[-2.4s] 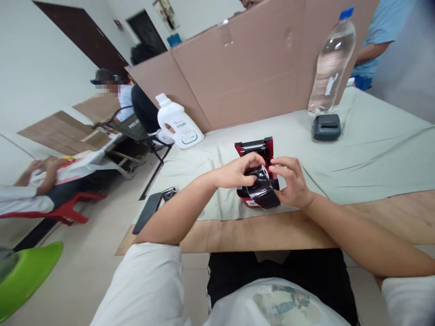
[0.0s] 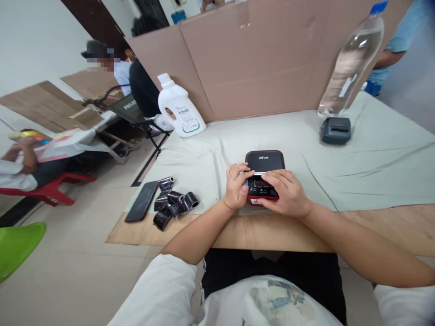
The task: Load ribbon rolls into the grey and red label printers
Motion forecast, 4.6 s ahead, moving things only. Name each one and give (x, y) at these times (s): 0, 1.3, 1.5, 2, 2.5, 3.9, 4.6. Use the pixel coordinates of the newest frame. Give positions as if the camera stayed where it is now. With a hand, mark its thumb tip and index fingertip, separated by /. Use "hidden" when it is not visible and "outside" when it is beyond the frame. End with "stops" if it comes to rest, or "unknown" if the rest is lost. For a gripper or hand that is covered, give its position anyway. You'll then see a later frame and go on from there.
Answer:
red label printer with black lid: (265, 178) (265, 179) (263, 179) (197, 137) (193, 140) stops
grey label printer: (336, 130) (336, 130) (336, 130) (336, 130) (336, 130) (260, 166) (263, 182)
right hand: (258, 199)/(260, 178) (288, 163)/(279, 162) (288, 167)/(281, 159) (263, 183)/(262, 175) (262, 189)/(261, 177) (261, 182)/(265, 159) (260, 187)/(271, 165)

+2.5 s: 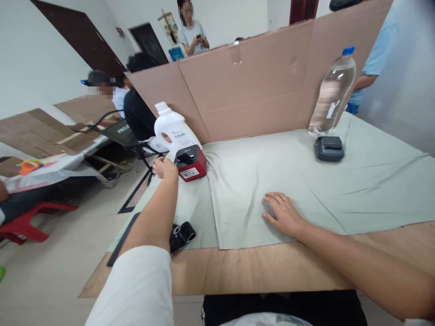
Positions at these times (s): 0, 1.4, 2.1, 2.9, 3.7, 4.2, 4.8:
grey label printer: (329, 149) (261, 189) (265, 206) (265, 209) (268, 216) stops
left hand: (172, 159)/(171, 156) (249, 198)/(253, 188) (252, 204)/(255, 189) (253, 203)/(256, 192) (255, 210)/(258, 200) (251, 209)/(256, 199) (251, 208)/(256, 200)
right hand: (265, 212)/(263, 199) (265, 207)/(266, 182) (265, 214)/(273, 186) (273, 206)/(270, 188) (275, 198)/(269, 191) (268, 208)/(266, 201) (266, 212)/(269, 206)

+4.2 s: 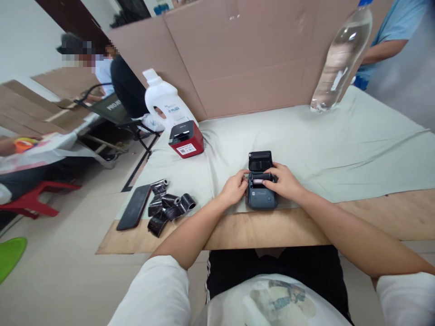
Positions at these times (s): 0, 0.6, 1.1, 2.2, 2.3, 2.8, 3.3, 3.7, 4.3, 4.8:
black ribbon roll with white label: (261, 181) (261, 180) (263, 177) (257, 184) (256, 185) (191, 190) (196, 197) (200, 194) stops
glossy black ribbon roll with loose tail: (185, 204) (185, 204) (185, 204) (185, 204) (185, 204) (185, 204) (193, 216) (209, 225) (265, 184) (266, 182)
left hand: (247, 182)/(252, 174) (247, 182)/(252, 174) (249, 175)/(251, 171) (258, 187)/(260, 174) (251, 185)/(257, 176) (186, 195)/(193, 186) (186, 218)/(199, 189) (204, 224)/(214, 218) (263, 183)/(267, 175) (263, 181)/(267, 177)
right hand: (263, 181)/(261, 175) (261, 185)/(264, 180) (262, 182)/(264, 178) (263, 182)/(259, 181) (262, 184)/(258, 183) (265, 176)/(263, 178) (268, 173)/(266, 174) (270, 171)/(267, 173) (275, 167)/(271, 163) (276, 166)/(275, 157)

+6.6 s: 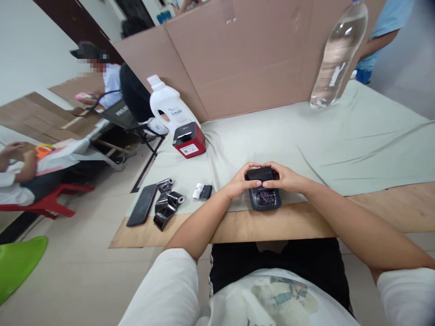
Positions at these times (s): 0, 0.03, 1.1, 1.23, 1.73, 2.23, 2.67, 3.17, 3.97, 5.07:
red label printer with black lid: (190, 140) (190, 140) (190, 140) (190, 140) (191, 141) (190, 141) (247, 149) (265, 169) stops
grey label printer: (263, 188) (263, 188) (329, 129) (335, 123) stops
left hand: (262, 183)/(260, 166) (261, 181)/(259, 166) (258, 170)/(253, 171) (262, 178)/(258, 176) (193, 122)/(188, 122) (200, 135)/(184, 135) (247, 141)/(232, 144) (271, 196)/(266, 183) (244, 174)/(242, 146) (263, 164)/(268, 150)

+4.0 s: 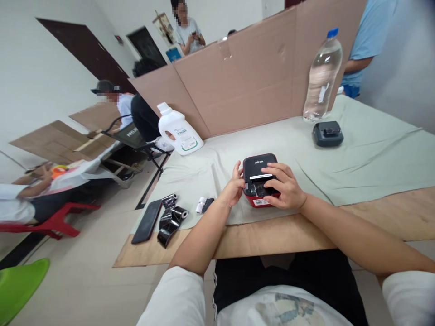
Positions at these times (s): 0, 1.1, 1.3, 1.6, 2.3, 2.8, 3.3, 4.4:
black ribbon roll with white end: hidden (264, 171) (265, 171) (265, 172) (218, 168) (179, 186) (178, 182) (178, 182)
small glossy black ribbon roll: (169, 200) (169, 200) (169, 200) (169, 200) hidden hidden (161, 189) (258, 183)
left hand: (244, 187)/(241, 160) (262, 176)/(266, 162) (264, 179)/(267, 165) (259, 178)/(270, 164) (221, 178)/(221, 157) (180, 193)/(173, 179) (167, 193)/(164, 183) (263, 178)/(266, 172)
right hand: (262, 198)/(265, 191) (282, 161)/(278, 165) (282, 161)/(278, 166) (283, 160)/(279, 165) (281, 161)/(278, 166) (279, 163)/(278, 168) (280, 160)/(279, 163) (264, 198)/(260, 189)

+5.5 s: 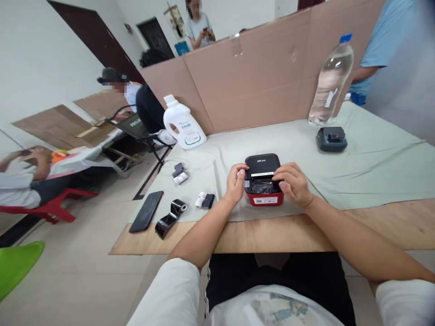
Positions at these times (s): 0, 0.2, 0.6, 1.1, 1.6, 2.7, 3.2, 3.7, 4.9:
red label printer with black lid: (263, 180) (264, 181) (264, 180) (264, 181) (265, 180) (203, 145) stops
grey label printer: (331, 139) (331, 139) (331, 139) (331, 139) (331, 139) (331, 139) (331, 139) (331, 139) (257, 181)
left hand: (243, 170)/(247, 169) (247, 171)/(244, 163) (249, 174)/(253, 163) (252, 183)/(247, 159) (252, 180)/(253, 166) (191, 141)/(189, 139) (259, 188)/(256, 176) (257, 189)/(255, 177) (252, 186)/(249, 170)
right hand: (277, 183)/(272, 182) (278, 166)/(278, 160) (276, 172)/(272, 158) (275, 179)/(271, 155) (275, 175)/(272, 155) (265, 186)/(262, 183) (260, 200)/(261, 182) (297, 149)/(307, 137) (262, 182)/(266, 166)

